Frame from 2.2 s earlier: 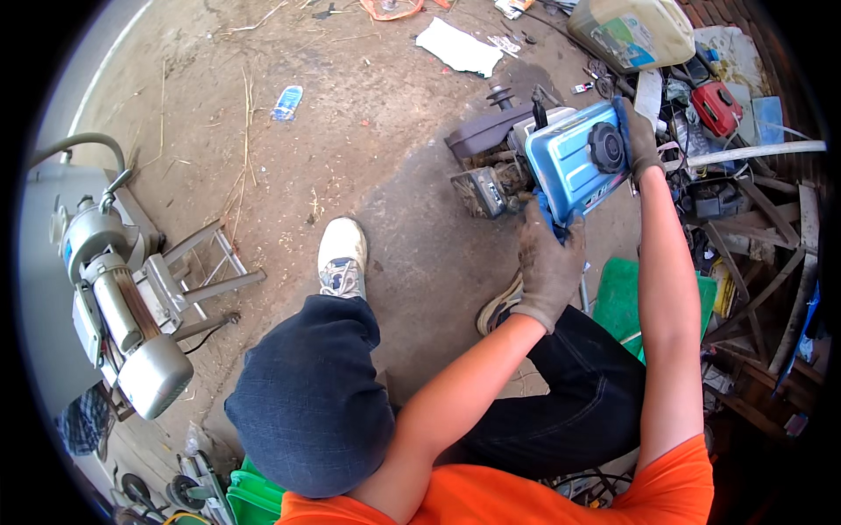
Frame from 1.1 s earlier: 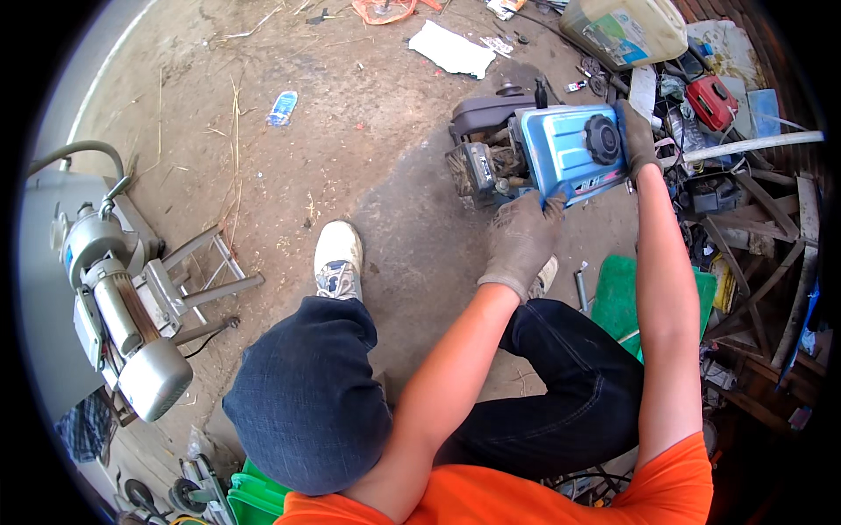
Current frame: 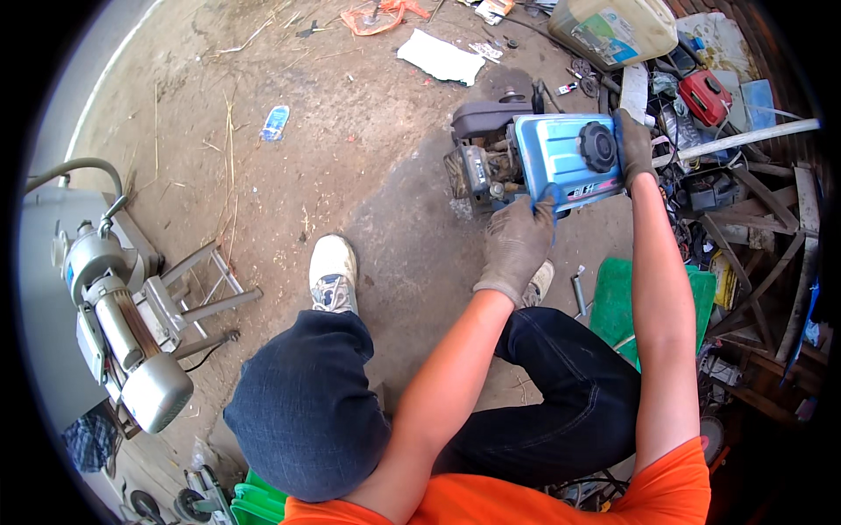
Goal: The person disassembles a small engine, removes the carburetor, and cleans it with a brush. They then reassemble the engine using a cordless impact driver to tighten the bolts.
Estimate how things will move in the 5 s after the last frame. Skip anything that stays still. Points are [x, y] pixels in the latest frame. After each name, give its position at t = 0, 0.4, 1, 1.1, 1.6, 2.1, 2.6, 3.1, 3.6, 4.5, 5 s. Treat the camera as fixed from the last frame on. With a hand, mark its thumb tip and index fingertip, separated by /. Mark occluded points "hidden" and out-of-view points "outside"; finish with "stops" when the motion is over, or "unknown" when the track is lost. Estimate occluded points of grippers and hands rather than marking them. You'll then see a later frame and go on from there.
small engine with blue fuel tank: [549, 155] [553, 153] [550, 149] [552, 152] [557, 168] [555, 184] [558, 180] [560, 178] stops
left hand: [544, 196]/[533, 217] [549, 181]/[526, 205] [559, 182]/[531, 206] [560, 188]/[534, 214] [560, 205]/[541, 228] [566, 233]/[543, 250] [560, 217]/[540, 242] [564, 215]/[543, 237] [564, 213]/[544, 234] [567, 226]/[547, 240] [569, 222]/[548, 238]
right hand: [619, 109]/[616, 123] [620, 114]/[620, 123] [618, 105]/[616, 121] [617, 107]/[616, 122] [622, 135]/[623, 134] [622, 132]/[618, 138] [625, 139]/[622, 140] [629, 135]/[625, 141] [632, 137]/[628, 145] [630, 133]/[626, 139] [630, 125]/[618, 129]

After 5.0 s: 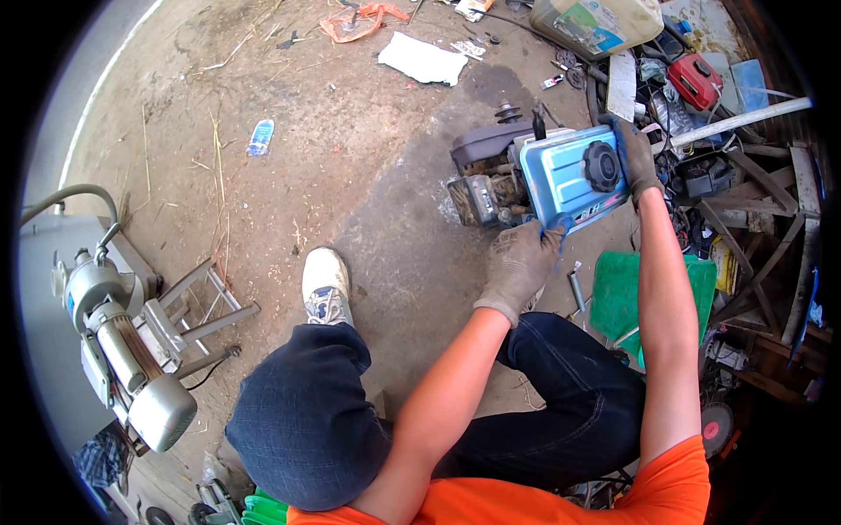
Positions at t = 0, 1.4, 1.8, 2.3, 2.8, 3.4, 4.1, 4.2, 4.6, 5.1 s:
left hand: [562, 225]/[540, 242] [557, 219]/[543, 229] [558, 220]/[543, 231] [562, 221]/[544, 233] [562, 220]/[549, 228] [557, 204]/[537, 218] [549, 197]/[527, 219] [547, 197]/[522, 217] [543, 202]/[525, 220] [540, 210]/[524, 217]

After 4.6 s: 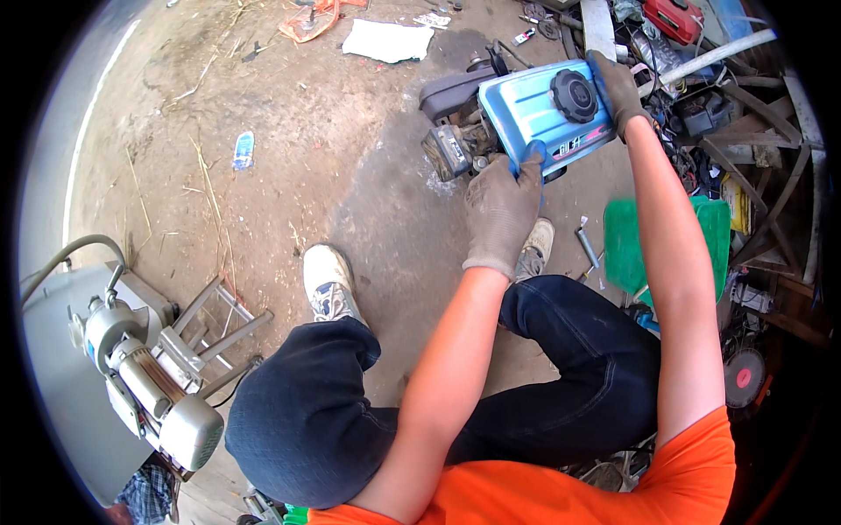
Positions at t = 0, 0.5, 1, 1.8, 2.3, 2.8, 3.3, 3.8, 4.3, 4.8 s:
small engine with blue fuel tank: [526, 118] [527, 119] [528, 117] [522, 121] [521, 124] [537, 135] [515, 148] [501, 129] stops
left hand: [533, 154]/[519, 176] [531, 163]/[518, 173] [534, 166]/[522, 181] [533, 176]/[527, 184] [461, 90]/[449, 106] [550, 151]/[532, 70] [557, 138]/[539, 79] [469, 130]/[440, 121] [478, 148]/[440, 127] [476, 138]/[447, 117]
right hand: [591, 54]/[598, 70] [591, 56]/[595, 70] [590, 60]/[598, 73] [581, 57]/[587, 71] [583, 71]/[579, 60] [572, 53]/[568, 50] [565, 54]/[563, 44] [572, 50]/[566, 48] [567, 44]/[564, 38] [579, 59]/[568, 43]

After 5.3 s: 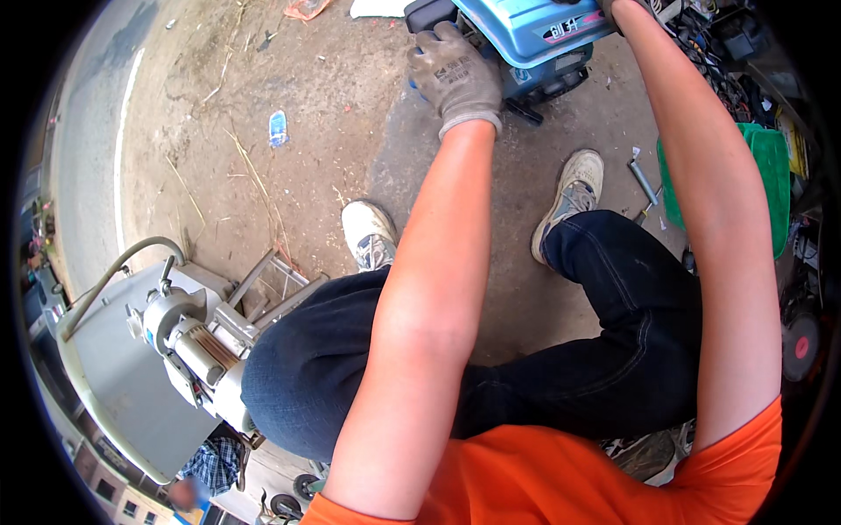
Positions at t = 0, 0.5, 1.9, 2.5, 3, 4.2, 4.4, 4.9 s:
small engine with blue fuel tank: [523, 42] [527, 38] [531, 50] [557, 53] [572, 45] [553, 51] [554, 37] [554, 52]
black starter pull handle with cord: [524, 113] [524, 113] hidden hidden [533, 140] [614, 238] [627, 258] [575, 191]
left hand: [480, 47]/[443, 37] [490, 48]/[449, 33] [509, 12]/[462, 8] [613, 5]/outside [573, 28]/outside [560, 59]/outside [561, 53]/outside [555, 50]/outside
right hand: outside outside [647, 63]/[644, 37] [608, 172]/[620, 133] [527, 144]/[519, 144] [690, 520]/[683, 523] [620, 250]/[599, 259] [591, 168]/[569, 193]

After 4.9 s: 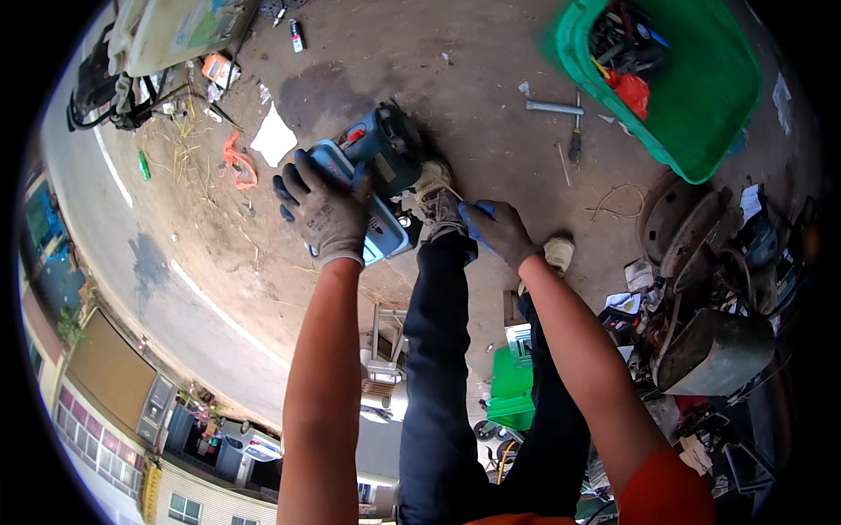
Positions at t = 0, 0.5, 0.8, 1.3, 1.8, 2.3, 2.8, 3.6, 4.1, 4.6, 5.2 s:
small engine with blue fuel tank: [365, 184] [358, 182] [365, 177] [348, 178] [352, 179] [377, 199] [376, 202] [371, 173] [384, 172] [393, 164] [387, 161]
black starter pull handle with cord: [473, 217] [533, 252] [571, 277] [514, 259] [457, 241] [404, 225] stops
left hand: [366, 174]/[295, 155] [359, 173]/[295, 154] [360, 165]/[292, 142] [346, 172]/[294, 148] [353, 170]/[315, 133] [359, 179]/[351, 143] [325, 152]/[311, 134] [308, 173]/[288, 164] [322, 183]/[300, 175] [323, 173]/[304, 167] [320, 175]/[298, 173]
right hand: [463, 206]/[469, 223] [717, 428]/[713, 429] [571, 277]/[560, 276] [512, 263]/[513, 254] [508, 192]/[508, 187] [370, 65]/[373, 60] [343, 155]/[335, 114] [373, 140]/[361, 97] [367, 134]/[348, 92] [375, 130]/[346, 88] [375, 128]/[359, 92]

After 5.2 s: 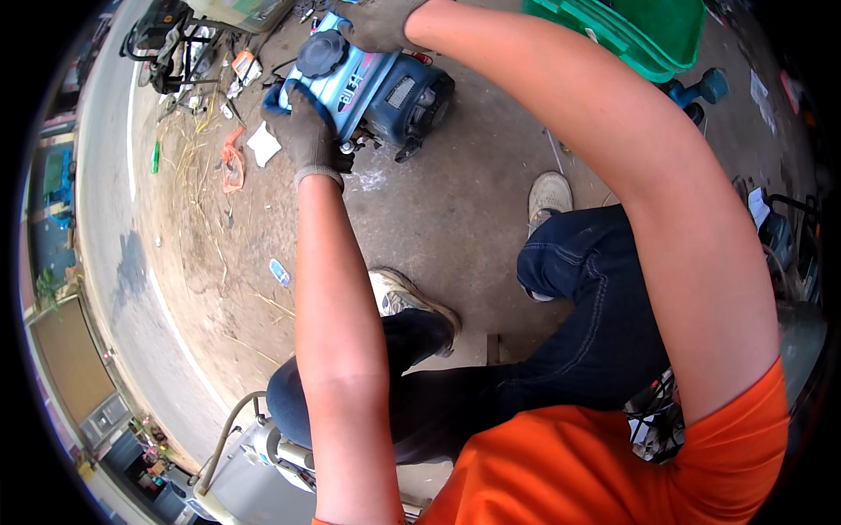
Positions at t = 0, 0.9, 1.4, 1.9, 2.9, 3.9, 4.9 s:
small engine with blue fuel tank: [361, 89] [359, 85] [360, 87] [349, 79] [336, 80] [348, 94] [351, 92]
left hand: [293, 84]/[277, 91] [298, 80]/[276, 92] [310, 79]/[286, 81] [234, 402]/[214, 357] [245, 259]/[227, 226] [339, 55]/[290, 14] [343, 56]/[294, 23]
right hand: [354, 26]/[351, 13] [349, 27]/[348, 5] [313, 65]/[309, 24] [316, 66]/[309, 25] [328, 57]/[324, 18] [364, 37]/[339, 13] [373, 56]/[356, 21]

